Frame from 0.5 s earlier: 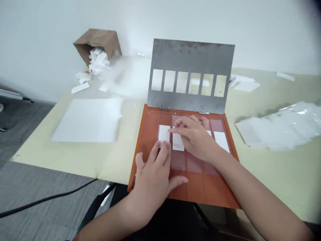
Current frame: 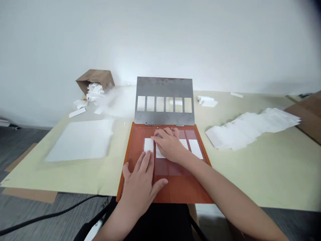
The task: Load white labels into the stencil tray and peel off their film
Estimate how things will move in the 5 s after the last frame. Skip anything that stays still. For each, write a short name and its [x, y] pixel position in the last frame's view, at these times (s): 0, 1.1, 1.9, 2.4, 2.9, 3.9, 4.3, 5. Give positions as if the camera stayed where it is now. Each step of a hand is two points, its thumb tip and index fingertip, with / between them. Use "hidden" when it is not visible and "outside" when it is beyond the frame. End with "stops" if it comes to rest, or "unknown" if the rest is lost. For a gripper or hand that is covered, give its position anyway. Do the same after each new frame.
white label with clear film: [149, 145] [172, 131] [216, 138] hidden hidden hidden hidden hidden
left hand: [164, 175]/[154, 155] [158, 182]/[158, 159] [166, 185]/[163, 164] [172, 186]/[165, 173] [173, 189]/[165, 173] [175, 191]/[166, 172] stops
right hand: [159, 140]/[153, 141] [177, 122]/[171, 122] [204, 123]/[201, 123] [164, 148]/[165, 143] [163, 156]/[164, 144] stops

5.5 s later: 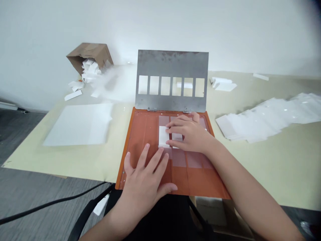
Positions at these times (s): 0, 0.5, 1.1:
left hand: [177, 183]/[168, 156] [174, 163]/[167, 140] [180, 177]/[168, 149]

